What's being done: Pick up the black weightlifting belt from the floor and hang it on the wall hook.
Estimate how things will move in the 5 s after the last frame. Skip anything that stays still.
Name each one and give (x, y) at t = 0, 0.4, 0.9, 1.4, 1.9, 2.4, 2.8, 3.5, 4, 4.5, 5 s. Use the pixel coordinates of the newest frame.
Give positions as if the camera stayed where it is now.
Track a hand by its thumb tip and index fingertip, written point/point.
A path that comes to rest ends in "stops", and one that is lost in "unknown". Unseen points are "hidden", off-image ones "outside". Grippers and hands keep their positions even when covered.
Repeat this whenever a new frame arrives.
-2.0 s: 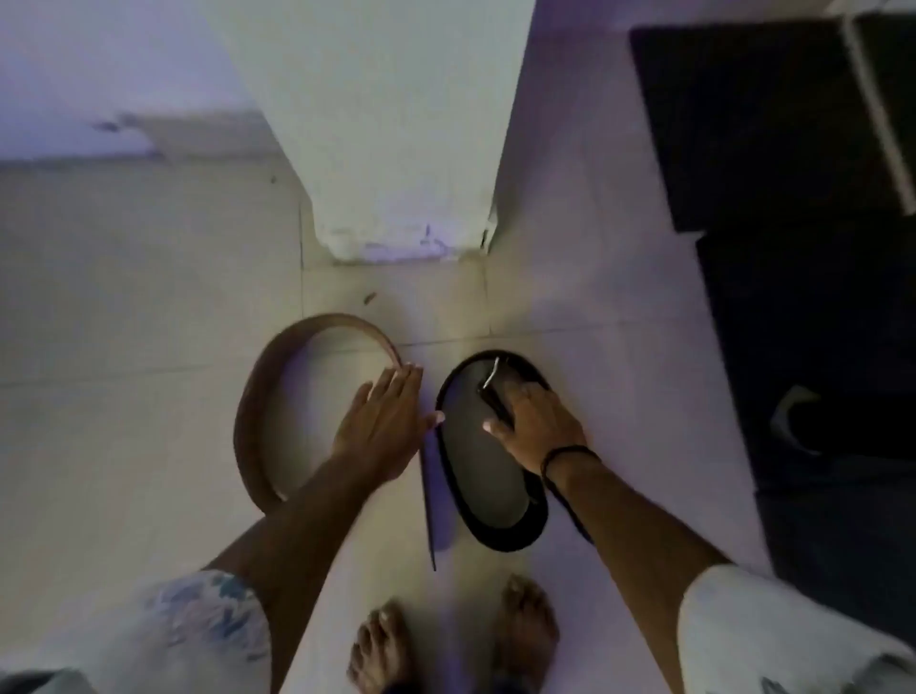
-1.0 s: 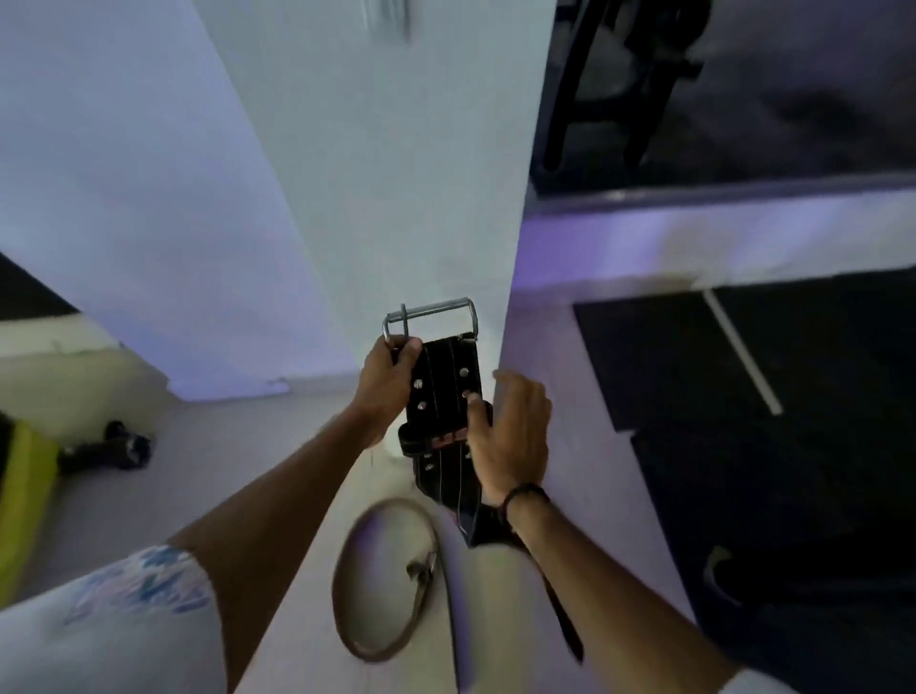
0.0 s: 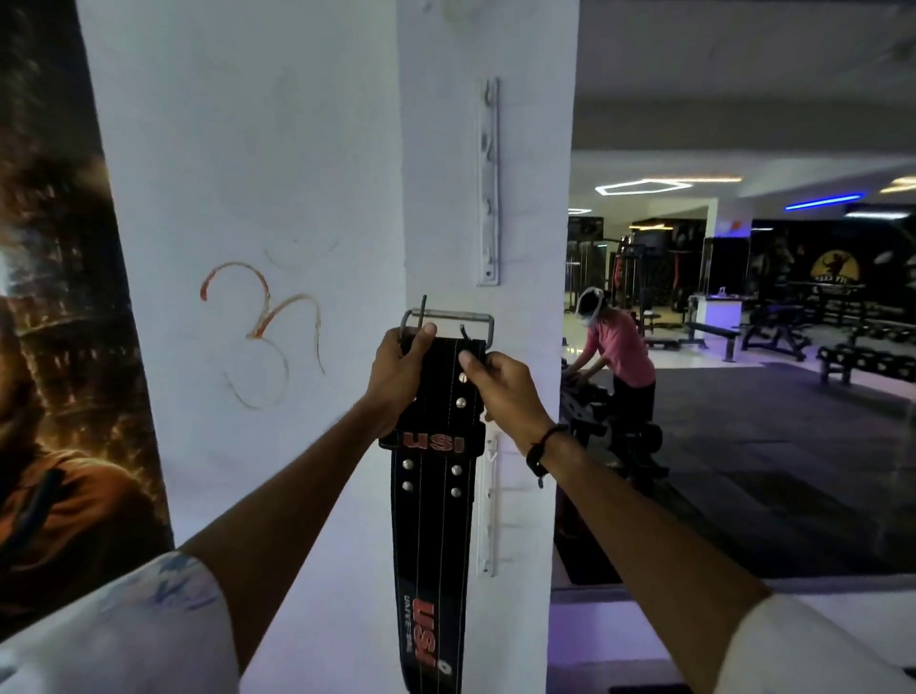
black USI weightlifting belt: (432, 587) (448, 601) (482, 610) (475, 557) (438, 546) (467, 477) (500, 452) (510, 448) (502, 468) (500, 466) (532, 448)
left hand: (431, 323)/(427, 340) (468, 274)/(463, 287) (464, 263)/(460, 280) (462, 234)/(464, 251) (464, 229)/(457, 240) (452, 222)/(461, 223) (454, 279)/(460, 280) (504, 238)/(473, 197) (442, 226)/(436, 193) (469, 218)/(471, 221) (460, 348)/(474, 336)
right hand: (459, 355)/(475, 382) (514, 404)/(484, 410) (507, 318)/(494, 359) (494, 373)/(504, 415) (477, 385)/(481, 397) (477, 300)/(476, 291) (486, 233)/(481, 223) (528, 231)/(520, 218) (523, 169)/(504, 201) (540, 185)/(519, 209) (556, 179)/(545, 199)

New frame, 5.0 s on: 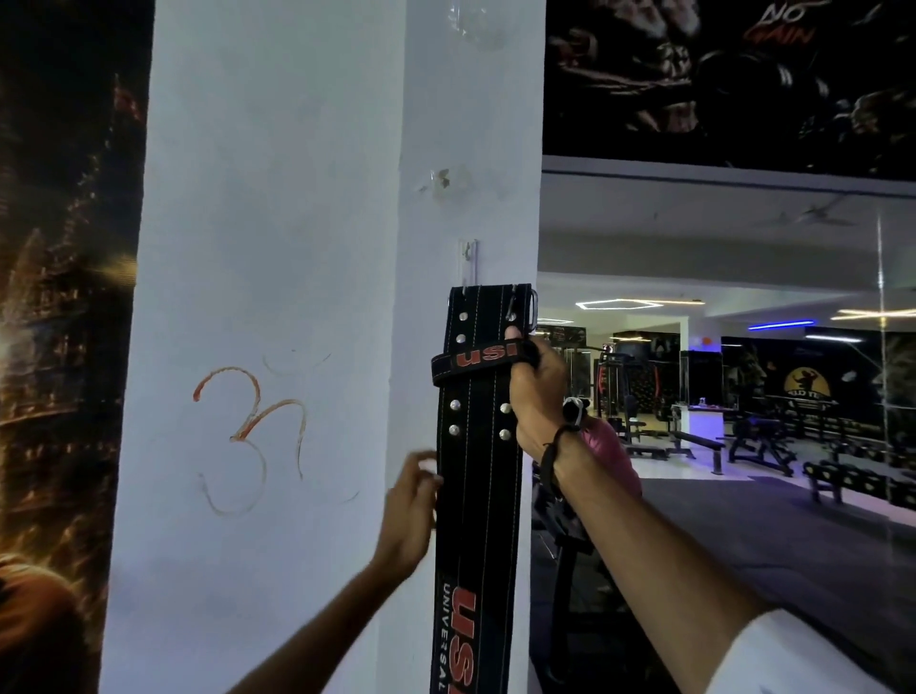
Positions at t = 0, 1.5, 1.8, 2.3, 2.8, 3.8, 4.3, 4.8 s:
black USI weightlifting belt: (477, 580) (449, 570) (468, 558) (462, 547) (444, 517) (454, 524) (451, 532) (463, 575)
left hand: (430, 469)/(444, 458) (442, 401)/(441, 355) (449, 418)/(442, 369) (459, 412)/(456, 390) (449, 394)/(446, 373) (441, 399)/(446, 408) (443, 386)/(442, 399) (435, 416)/(432, 404)
right hand: (513, 331)/(504, 347) (481, 379)/(480, 369) (486, 392)/(481, 380) (486, 392)/(489, 378) (483, 360)/(480, 379) (474, 428)/(477, 395) (461, 380)/(483, 405) (482, 419)/(480, 396)

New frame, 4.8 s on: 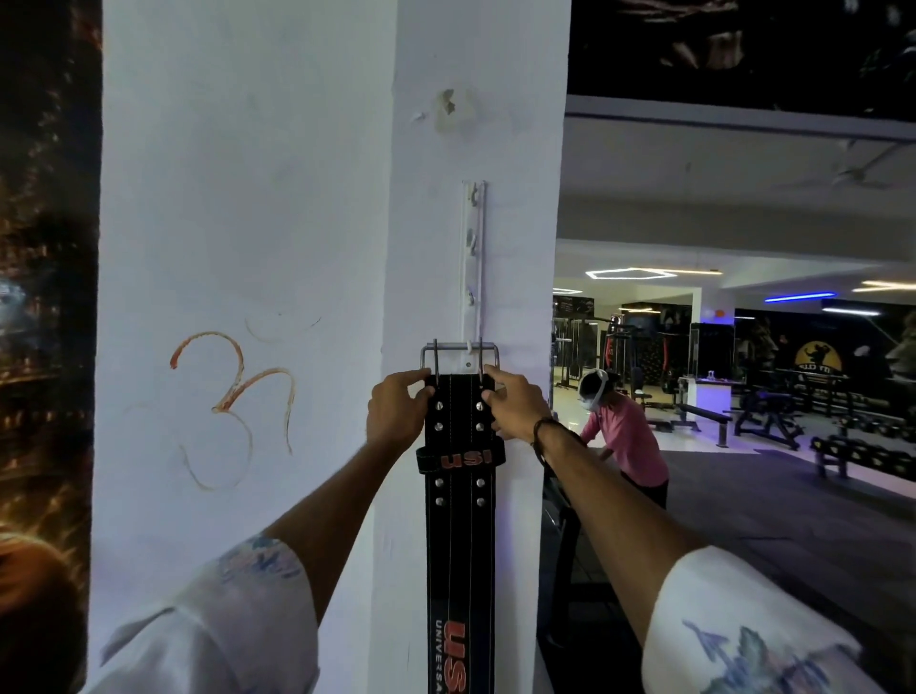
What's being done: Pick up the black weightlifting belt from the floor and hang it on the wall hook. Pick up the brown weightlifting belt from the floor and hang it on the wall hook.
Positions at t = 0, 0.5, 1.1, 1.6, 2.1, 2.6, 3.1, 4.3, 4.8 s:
black USI weightlifting belt: (461, 622) (495, 473) stops
left hand: (433, 387)/(431, 373) outside/(387, 664) outside outside outside outside (400, 480)/(396, 458) (421, 356)/(420, 341) (438, 519)/(440, 504)
right hand: (489, 392)/(487, 365) (454, 671)/(460, 640) outside outside outside outside (426, 490)/(426, 519) (442, 477)/(452, 477) (484, 317)/(490, 318)

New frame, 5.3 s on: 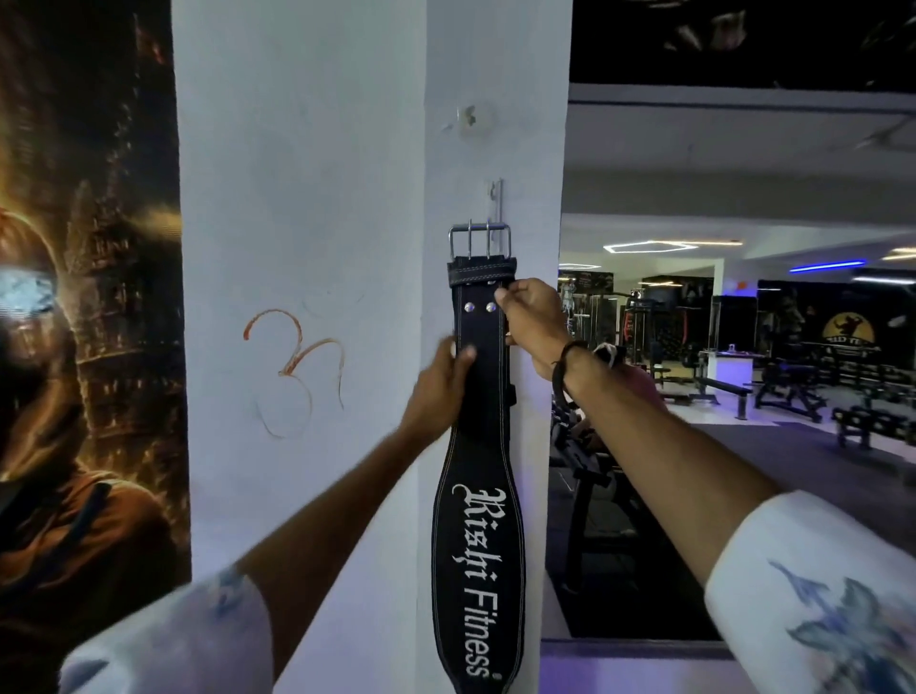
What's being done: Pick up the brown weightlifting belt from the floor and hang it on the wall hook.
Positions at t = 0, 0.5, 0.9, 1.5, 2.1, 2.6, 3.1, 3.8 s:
brown and black Rishi Fitness belt: (479, 565) (484, 579) (485, 573) (459, 532) (480, 487) (489, 496) (475, 477) (487, 485)
left hand: (473, 352)/(467, 340) (469, 284)/(440, 247) (467, 307)/(462, 272) (467, 317)/(478, 290) (477, 293)/(482, 274) (481, 308)/(484, 294) (479, 299)/(486, 285) (491, 278)/(485, 294)
right hand: (498, 288)/(501, 289) (502, 302)/(504, 301) (509, 323)/(518, 290) (494, 315)/(485, 292) (501, 292)/(493, 276) (493, 285)/(494, 291) stops

